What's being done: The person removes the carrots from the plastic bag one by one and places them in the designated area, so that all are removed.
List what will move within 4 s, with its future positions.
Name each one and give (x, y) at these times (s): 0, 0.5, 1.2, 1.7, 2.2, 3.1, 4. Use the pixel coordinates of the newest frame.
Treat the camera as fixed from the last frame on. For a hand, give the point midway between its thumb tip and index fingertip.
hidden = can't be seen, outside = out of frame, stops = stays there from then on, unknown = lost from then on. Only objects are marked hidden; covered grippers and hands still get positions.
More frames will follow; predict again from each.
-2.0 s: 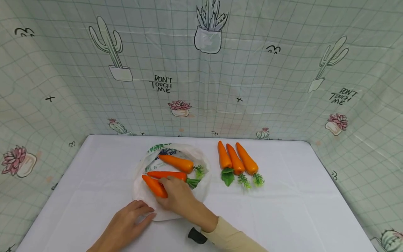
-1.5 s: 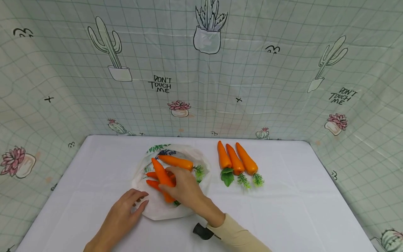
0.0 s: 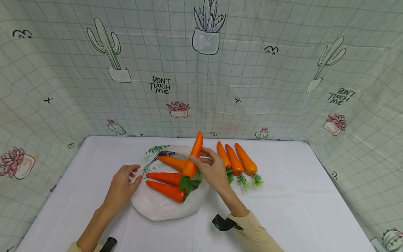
orange carrot with broad green leaves: (193, 157) (205, 153) (223, 150) (233, 151) (243, 150) (261, 146) (262, 152)
right hand: (197, 153) (208, 148) (225, 145) (236, 145) (247, 144) (265, 142) (266, 148)

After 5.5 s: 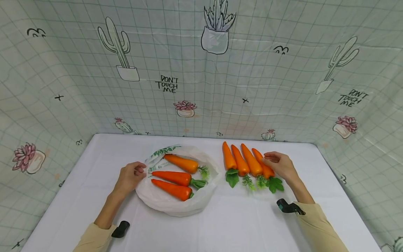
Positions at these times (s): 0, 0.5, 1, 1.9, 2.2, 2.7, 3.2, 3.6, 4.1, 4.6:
left hand: (148, 171) (148, 171) (148, 171) (149, 163) (151, 160) (156, 153) (168, 147) (173, 148) stops
right hand: (263, 157) (255, 154) (243, 151) (217, 151) (209, 152) (198, 155) (191, 159) (187, 163) stops

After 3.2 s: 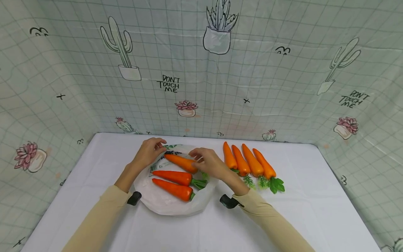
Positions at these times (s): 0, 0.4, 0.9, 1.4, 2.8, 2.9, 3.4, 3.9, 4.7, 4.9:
light orange carrot with feathery leaves: (183, 163) (183, 162) (181, 162) (180, 162) (181, 161) (182, 159) (186, 154) (195, 140) (214, 132) (220, 131)
left hand: (169, 146) (174, 148) (174, 147) (174, 148) (167, 143) (165, 143) (159, 148) (156, 157) (152, 163) (152, 164)
right hand: (192, 159) (188, 163) (187, 165) (187, 165) (187, 166) (188, 165) (192, 159) (198, 146) (218, 138) (224, 138)

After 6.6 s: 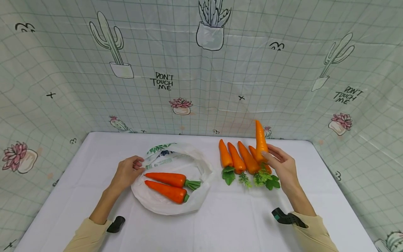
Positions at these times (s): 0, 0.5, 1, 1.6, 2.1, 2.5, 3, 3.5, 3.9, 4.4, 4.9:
light orange carrot with feathery leaves: (261, 143) (276, 147) (280, 153) (273, 162) stops
left hand: (147, 165) (147, 165) (146, 166) (146, 166) (146, 165) (145, 165) (143, 168) (147, 174) (147, 175) (146, 175) (144, 175)
right hand: (265, 148) (280, 153) (283, 158) (278, 165) (276, 165) (274, 159) (261, 156) (247, 156) (234, 155) (216, 155) (198, 158)

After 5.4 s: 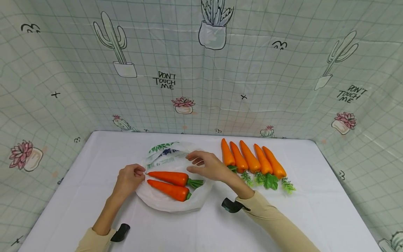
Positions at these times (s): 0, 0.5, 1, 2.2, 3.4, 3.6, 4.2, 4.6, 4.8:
red-orange carrot with green stalks: (171, 178) (171, 178) (171, 177) (180, 158) (212, 127) (220, 127) (242, 132) (256, 134) (262, 137)
right hand: (189, 163) (184, 172) (177, 177) (187, 164) (215, 136) (223, 136) (245, 139) (258, 141) (265, 143)

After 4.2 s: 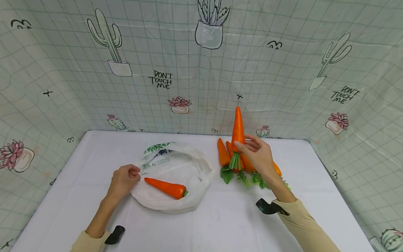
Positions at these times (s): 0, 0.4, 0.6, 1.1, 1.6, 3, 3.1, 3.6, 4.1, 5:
red-orange carrot with green stalks: (238, 132) (252, 134) (258, 137) (273, 140) (286, 146) (279, 164) stops
left hand: (142, 174) (142, 174) (142, 174) (142, 174) (142, 174) (142, 174) (142, 174) (143, 176) (148, 181) (160, 194)
right hand: (241, 139) (254, 141) (261, 143) (277, 147) (289, 152) (286, 166) (286, 166) (285, 164) (277, 161) (253, 157)

